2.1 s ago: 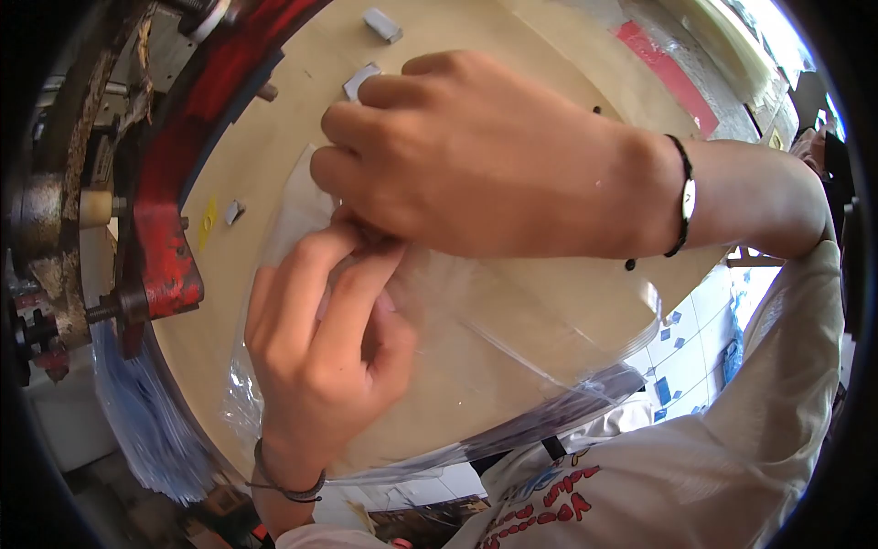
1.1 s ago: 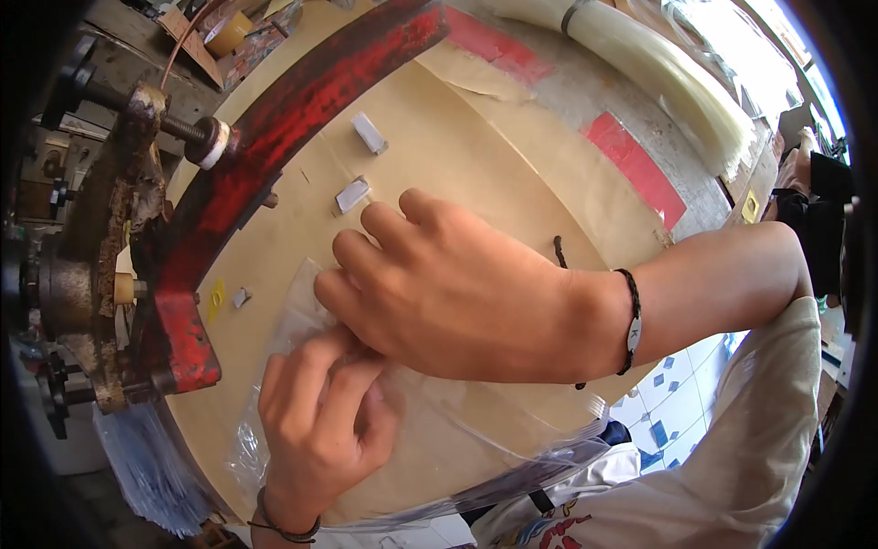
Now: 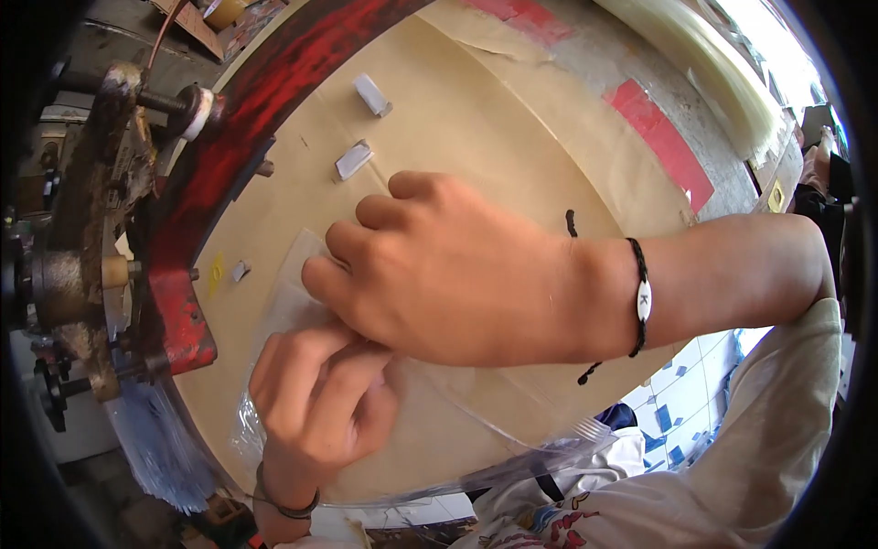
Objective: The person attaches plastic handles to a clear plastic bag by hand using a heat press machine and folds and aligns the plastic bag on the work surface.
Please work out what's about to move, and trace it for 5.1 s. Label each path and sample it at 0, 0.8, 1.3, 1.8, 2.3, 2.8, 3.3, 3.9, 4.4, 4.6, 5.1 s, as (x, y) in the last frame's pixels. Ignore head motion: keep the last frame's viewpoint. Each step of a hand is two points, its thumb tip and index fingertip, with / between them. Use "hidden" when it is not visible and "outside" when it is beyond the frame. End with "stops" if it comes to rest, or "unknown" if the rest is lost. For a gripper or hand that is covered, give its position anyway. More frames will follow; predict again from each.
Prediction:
clear plastic bag with handles: (425, 412) (419, 441) (424, 441) (437, 451) (440, 437) (420, 441) (431, 431) (421, 428) (396, 378) (400, 384) (383, 389)
left hand: (360, 365)/(380, 344) (517, 347)/(545, 317) (518, 349)/(536, 344) (522, 338)/(542, 309) (499, 318)/(523, 295) (511, 338)/(541, 258) (493, 307)/(429, 162) (490, 305)/(425, 175) outside outside outside
right hand: (373, 304)/(373, 272) (399, 307)/(405, 287) (380, 306)/(407, 295) (394, 314)/(394, 280) (396, 299)/(404, 273) (404, 291)/(405, 254) (392, 293)/(384, 266) (397, 295)/(389, 267) (366, 314)/(377, 283) stops

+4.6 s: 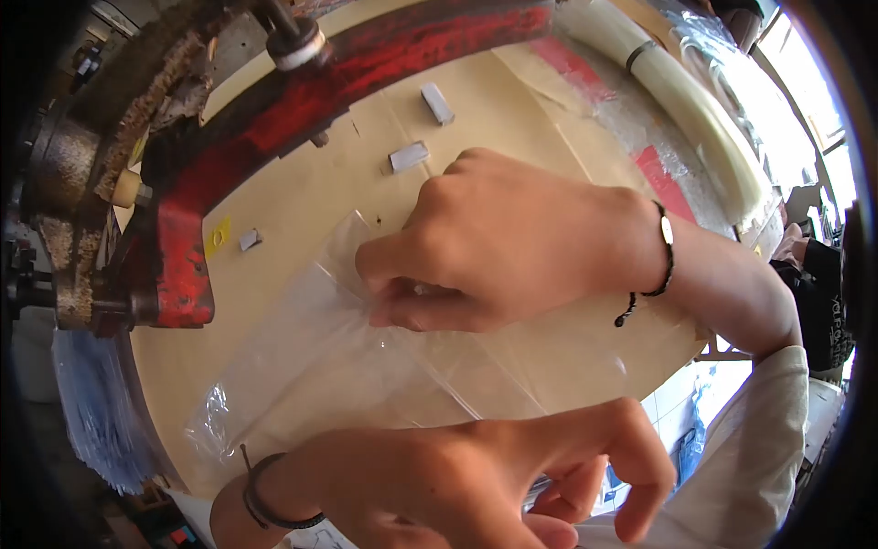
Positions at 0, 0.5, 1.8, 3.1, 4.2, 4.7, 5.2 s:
clear plastic bag with handles: (418, 384) (400, 387) (415, 399) (437, 434) (448, 513) (455, 508) (428, 510)
left hand: outside outside (551, 520)/(652, 519) (361, 413)/(398, 373) (300, 482)/(241, 459) (270, 474)/(236, 431) (241, 474)/(226, 447)
right hand: (402, 306)/(417, 280) (402, 309)/(415, 279) (408, 323)/(419, 289) (405, 255)/(413, 223) (566, 380)/(575, 282) (613, 374)/(651, 374) (602, 368)/(618, 262)

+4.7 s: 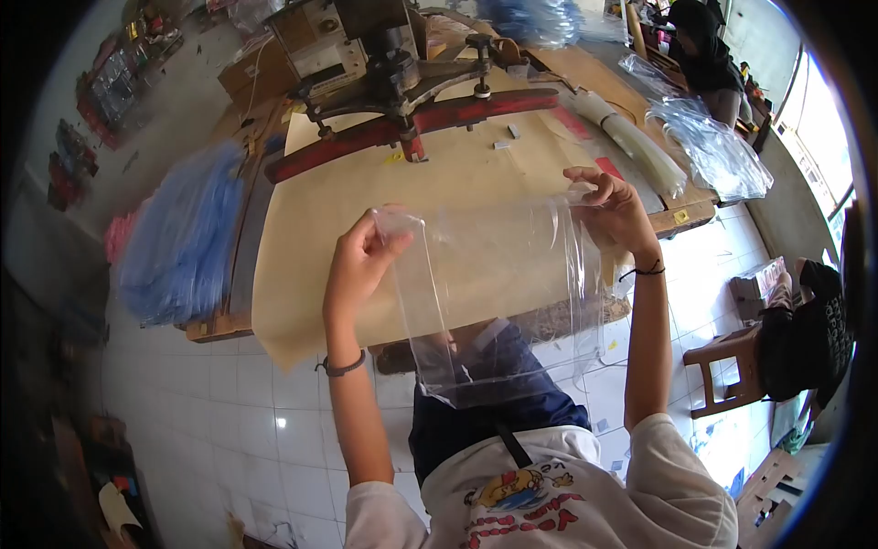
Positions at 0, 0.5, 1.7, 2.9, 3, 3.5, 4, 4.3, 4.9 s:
clear plastic bag with handles: (501, 295) (487, 284) (499, 274) (489, 298) (490, 300) (478, 301) (193, 236) (291, 264) (315, 271)
left hand: (407, 236)/(398, 212) (394, 225)/(391, 213) (382, 228)/(400, 221) (391, 229)/(385, 221) (387, 225)/(383, 218) (378, 237)/(374, 233) (54, 287)/(45, 272) (184, 383)/(171, 366) (235, 356)/(229, 349)
right hand: (577, 213)/(592, 209) (569, 203)/(570, 167) (591, 198)/(592, 194) (568, 211)/(568, 180) (566, 212)/(566, 186) (585, 208)/(582, 197) (440, 29)/(430, 23) (439, 170)/(434, 134) (433, 201)/(436, 195)

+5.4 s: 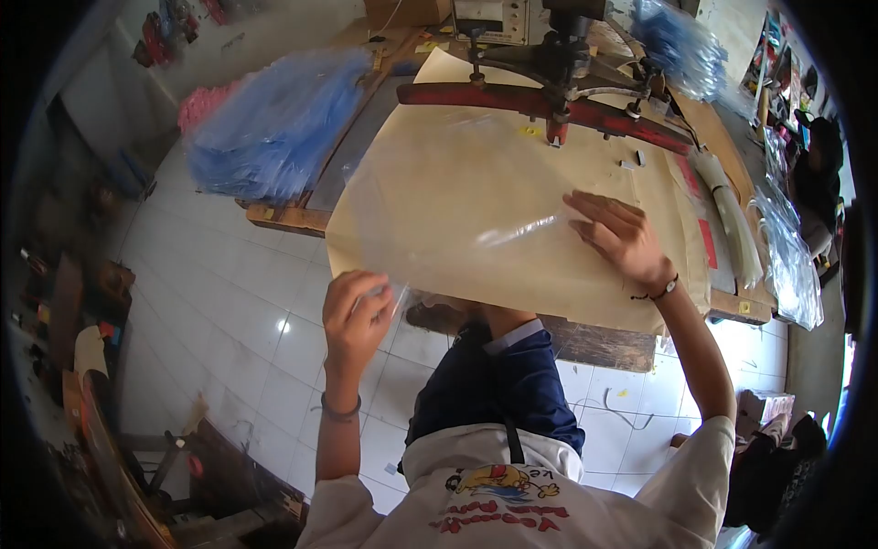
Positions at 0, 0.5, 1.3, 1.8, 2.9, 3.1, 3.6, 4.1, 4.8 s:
clear plastic bag with handles: (446, 199) (452, 179) (456, 176) (448, 173) (453, 216) (461, 241) (477, 265) (444, 284) (441, 302)
left hand: (386, 292)/(383, 297) (386, 269)/(403, 241) (468, 242)/(473, 201) (456, 250)/(454, 218) (404, 315)/(406, 282) (420, 348)/(428, 308) (463, 391)/(477, 348) (473, 383)/(475, 345) (498, 418)/(499, 388)
right hand: (585, 232)/(584, 225) (573, 223)/(558, 196) (494, 234)/(493, 187) (508, 246)/(517, 182) (493, 280)/(467, 288) (494, 279)/(456, 273) (514, 269)/(451, 265) (582, 275)/(538, 282) (570, 265)/(553, 279)

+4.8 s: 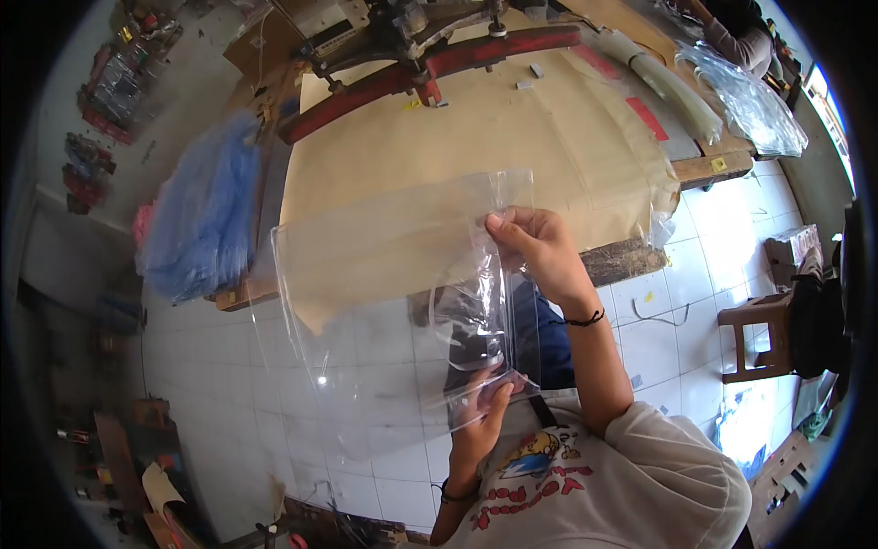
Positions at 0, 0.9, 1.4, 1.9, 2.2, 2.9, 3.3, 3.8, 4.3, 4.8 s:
clear plastic bag with handles: (391, 309) (356, 258) (358, 172) (370, 143) (367, 152) (407, 118) (424, 114) (428, 114) (415, 119) (427, 116)
left hand: (506, 390)/(495, 360) (431, 349)/(415, 335) (330, 269)/(327, 247) (318, 237)/(312, 218) (329, 237)/(317, 215) (353, 174)/(339, 152) (362, 148)/(347, 134) (361, 139)/(360, 120) (330, 138)/(327, 133) (355, 125)/(354, 121)
right hand: (489, 217)/(485, 237) (432, 164)/(444, 165) (445, 125)/(439, 119) (446, 104)/(445, 104) (453, 102)/(441, 103) (498, 102)/(492, 104) (510, 96)/(513, 104) (513, 98)/(515, 103) (495, 99)/(469, 90) (504, 121)/(480, 85)

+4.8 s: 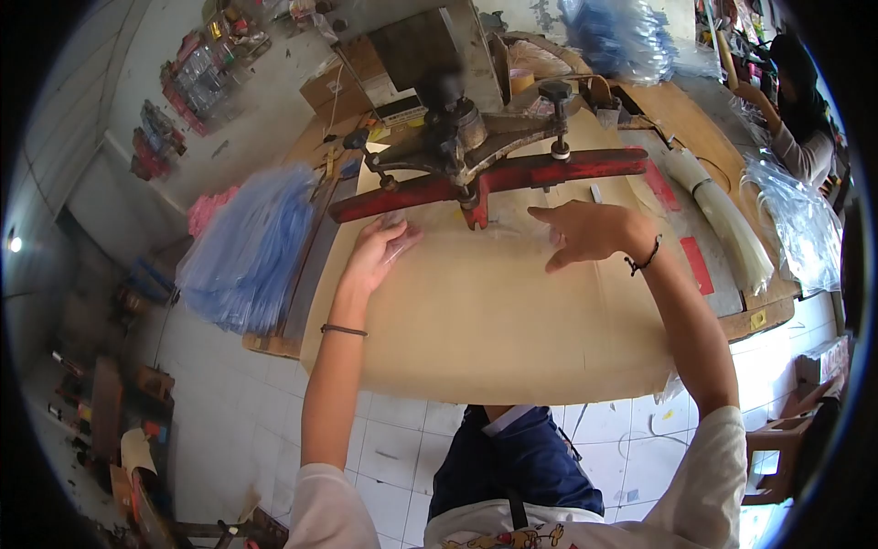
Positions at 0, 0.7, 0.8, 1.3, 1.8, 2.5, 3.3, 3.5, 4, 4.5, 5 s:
clear plastic bag with handles: (473, 231) (464, 233) (464, 231) (479, 232) (480, 232) (478, 233) (475, 232) (475, 231) (487, 219) stops
left hand: (403, 222)/(404, 213) (394, 231)/(391, 218) (395, 244)/(380, 222) (429, 259)/(438, 229) (436, 242)/(436, 221) (437, 239)/(439, 224) (431, 230)/(436, 219) (432, 230)/(438, 217) (436, 231)/(443, 216) (429, 231)/(443, 211) (455, 234)/(458, 220)
right hand: (547, 256)/(533, 207) (540, 244)/(546, 219) (538, 240)/(539, 212) (541, 251)/(543, 224) (543, 243)/(546, 224) (540, 234)/(536, 220) (537, 234)/(521, 217) (540, 240)/(525, 221) (544, 239)/(526, 209) (548, 224)/(529, 199) (556, 228)/(541, 209)

